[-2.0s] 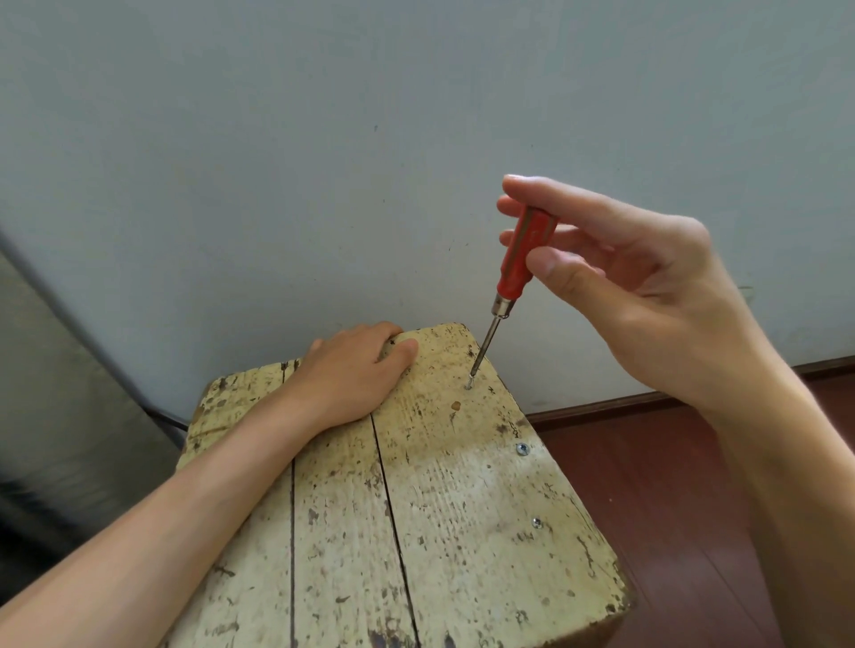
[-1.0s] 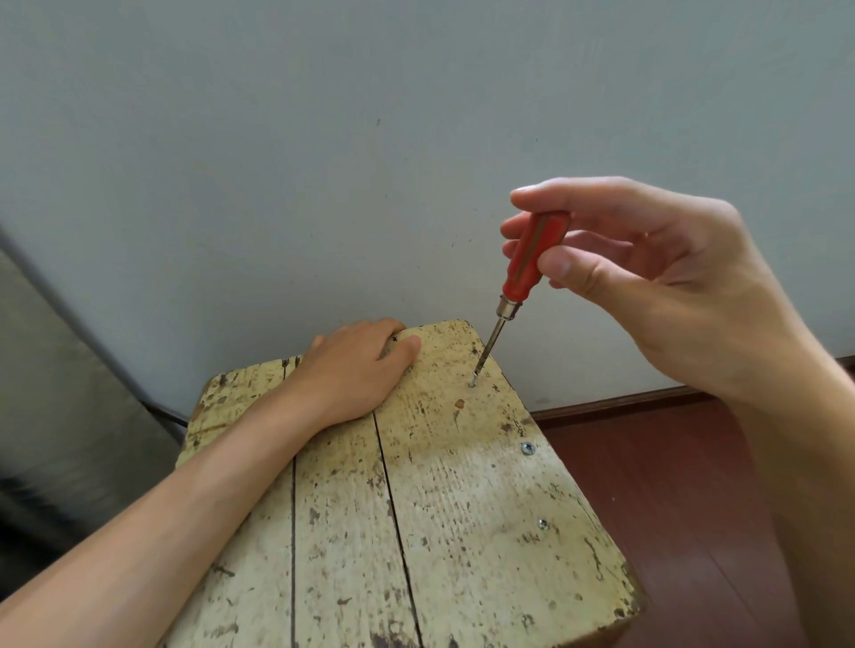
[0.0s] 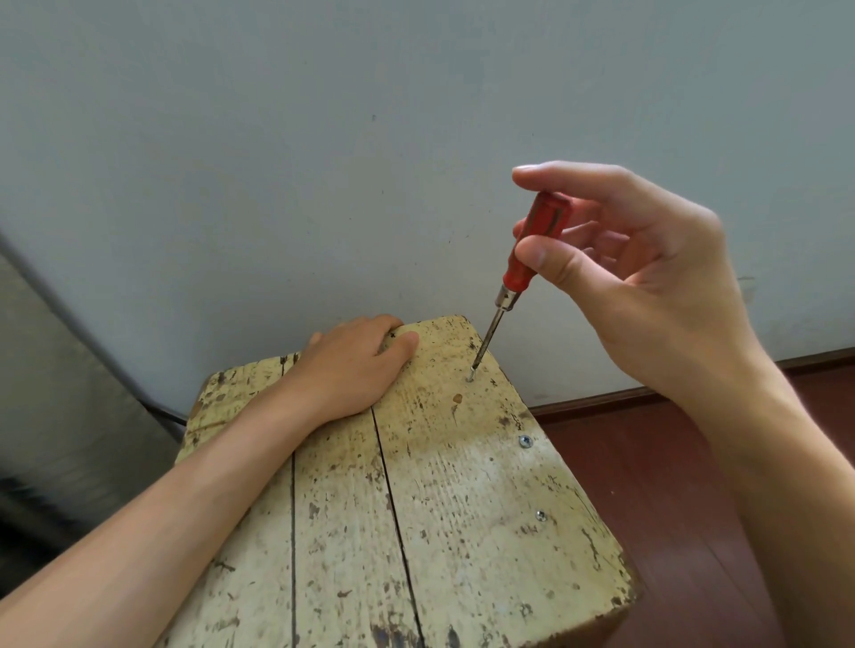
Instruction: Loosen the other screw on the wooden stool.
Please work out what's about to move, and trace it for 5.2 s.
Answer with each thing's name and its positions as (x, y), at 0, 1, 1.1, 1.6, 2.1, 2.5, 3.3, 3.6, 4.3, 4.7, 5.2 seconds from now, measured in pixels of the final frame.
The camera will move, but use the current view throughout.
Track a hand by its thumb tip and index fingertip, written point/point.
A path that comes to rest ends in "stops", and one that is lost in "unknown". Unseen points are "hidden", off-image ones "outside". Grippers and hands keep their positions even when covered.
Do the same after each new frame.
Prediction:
right hand: (519, 251)/(525, 176) (520, 256)/(518, 196) (529, 260)/(529, 198) (503, 256)/(514, 190) (503, 256)/(512, 194) (499, 253)/(516, 182) (497, 255)/(501, 177) (516, 247)/(515, 170) (510, 252)/(512, 192) (529, 263)/(510, 182) (495, 254)/(500, 185)

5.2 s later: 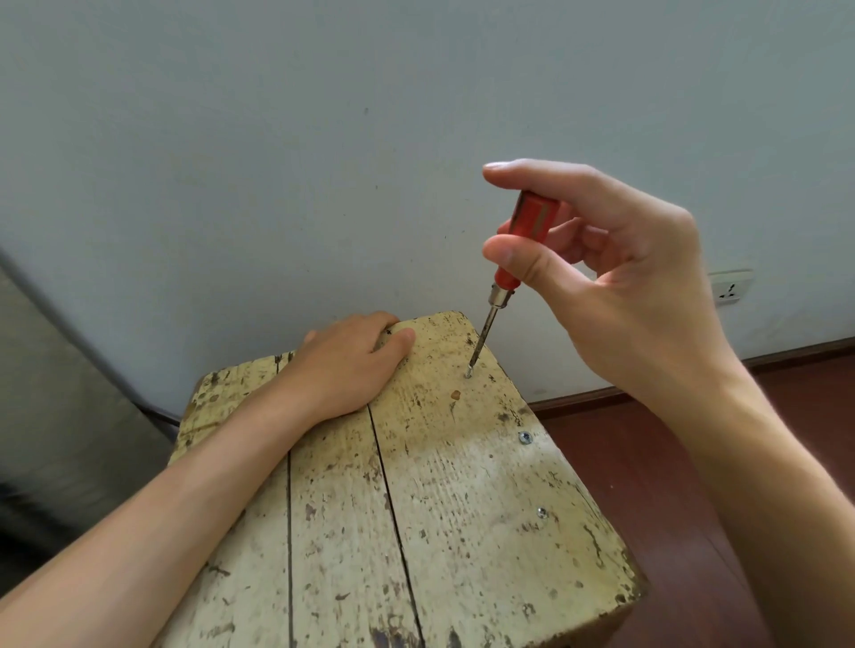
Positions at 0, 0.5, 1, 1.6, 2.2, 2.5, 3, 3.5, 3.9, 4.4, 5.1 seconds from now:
right hand: (492, 247)/(496, 175) (525, 251)/(512, 181) (504, 249)/(513, 177) (508, 260)/(513, 189) (536, 263)/(520, 167) (521, 266)/(519, 187) (518, 253)/(502, 178) (520, 261)/(533, 192) (528, 255)/(520, 169) (521, 259)/(536, 194) (530, 261)/(513, 179)

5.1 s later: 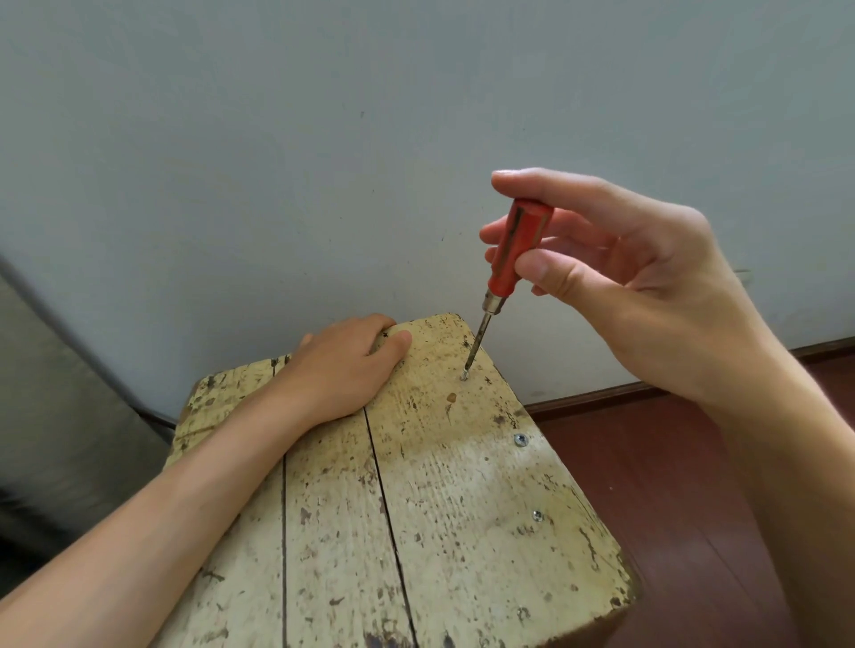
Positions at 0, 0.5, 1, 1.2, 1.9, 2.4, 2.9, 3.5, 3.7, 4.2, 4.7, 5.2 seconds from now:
right hand: (524, 263)/(506, 181) (507, 264)/(505, 181) (519, 257)/(516, 187) (501, 260)/(520, 192) (497, 257)/(515, 186) (523, 264)/(513, 189) (486, 264)/(518, 202) (502, 261)/(524, 197) (518, 263)/(524, 198) (496, 252)/(543, 198) (522, 266)/(520, 199) (508, 241)/(521, 179)

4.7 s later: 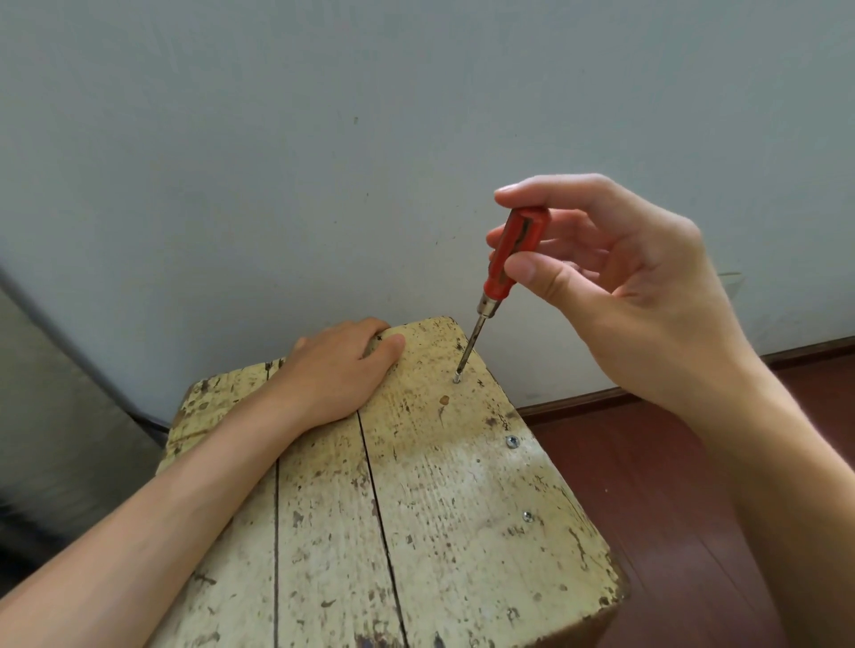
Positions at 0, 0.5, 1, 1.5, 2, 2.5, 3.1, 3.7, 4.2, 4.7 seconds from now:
right hand: (511, 269)/(507, 204) (496, 245)/(509, 184) (507, 251)/(501, 196) (516, 254)/(513, 187) (492, 265)/(518, 204) (512, 259)/(497, 198) (508, 253)/(492, 183) (492, 257)/(507, 202) (505, 264)/(495, 199) (485, 256)/(506, 194)

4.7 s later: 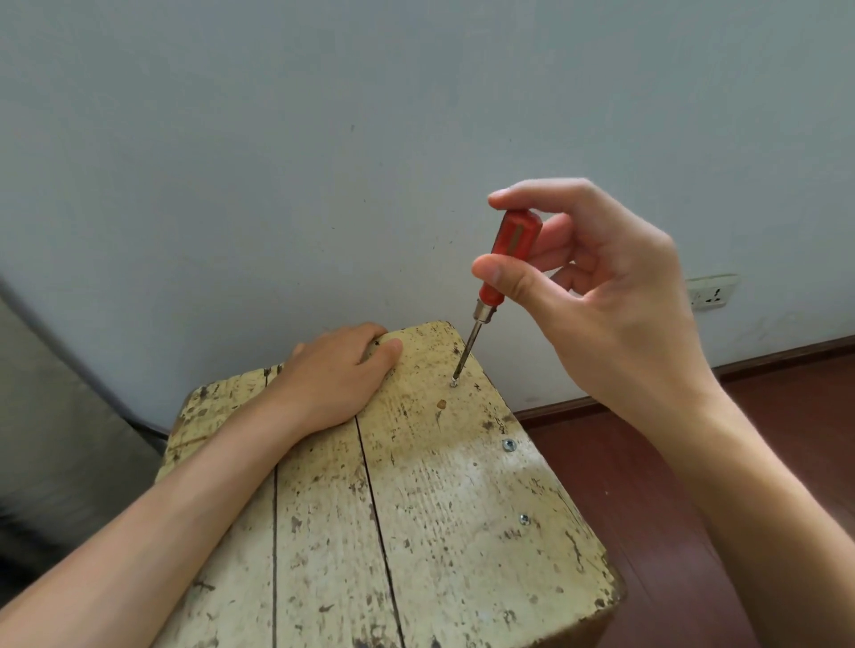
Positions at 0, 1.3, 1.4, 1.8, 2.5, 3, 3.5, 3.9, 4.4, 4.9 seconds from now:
right hand: (479, 262)/(498, 201) (486, 278)/(487, 219) (477, 273)/(505, 223) (498, 275)/(487, 218) (478, 267)/(496, 221) (486, 272)/(513, 223) (496, 272)/(488, 212) (475, 269)/(507, 224) (485, 286)/(473, 221) (468, 276)/(460, 218)

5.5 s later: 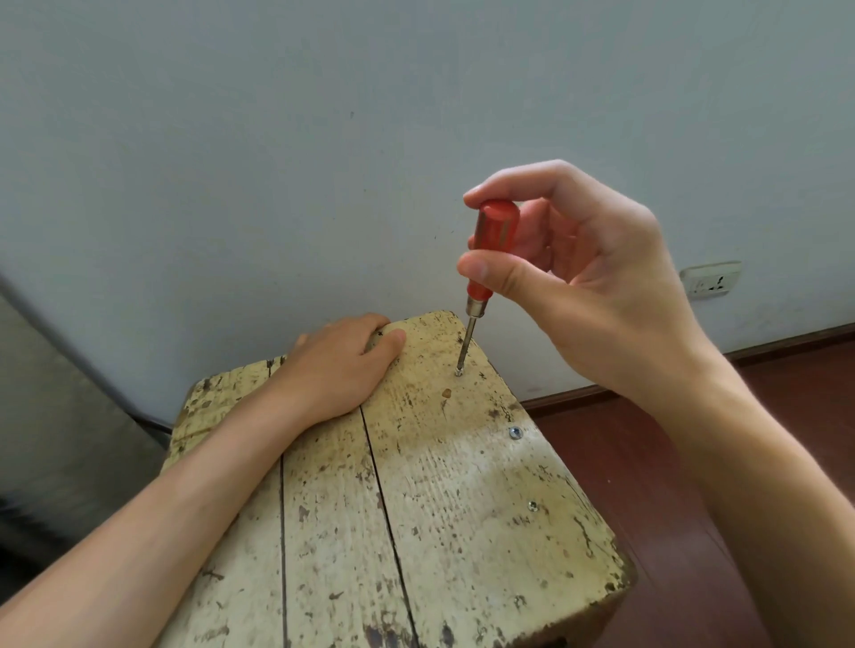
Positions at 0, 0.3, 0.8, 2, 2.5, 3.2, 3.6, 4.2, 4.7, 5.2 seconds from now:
right hand: (461, 265)/(472, 211) (475, 252)/(476, 185) (490, 256)/(490, 200) (483, 259)/(474, 196) (490, 260)/(489, 205) (499, 264)/(471, 204) (473, 254)/(485, 207) (494, 267)/(476, 208) (480, 253)/(486, 188) (482, 259)/(492, 200)

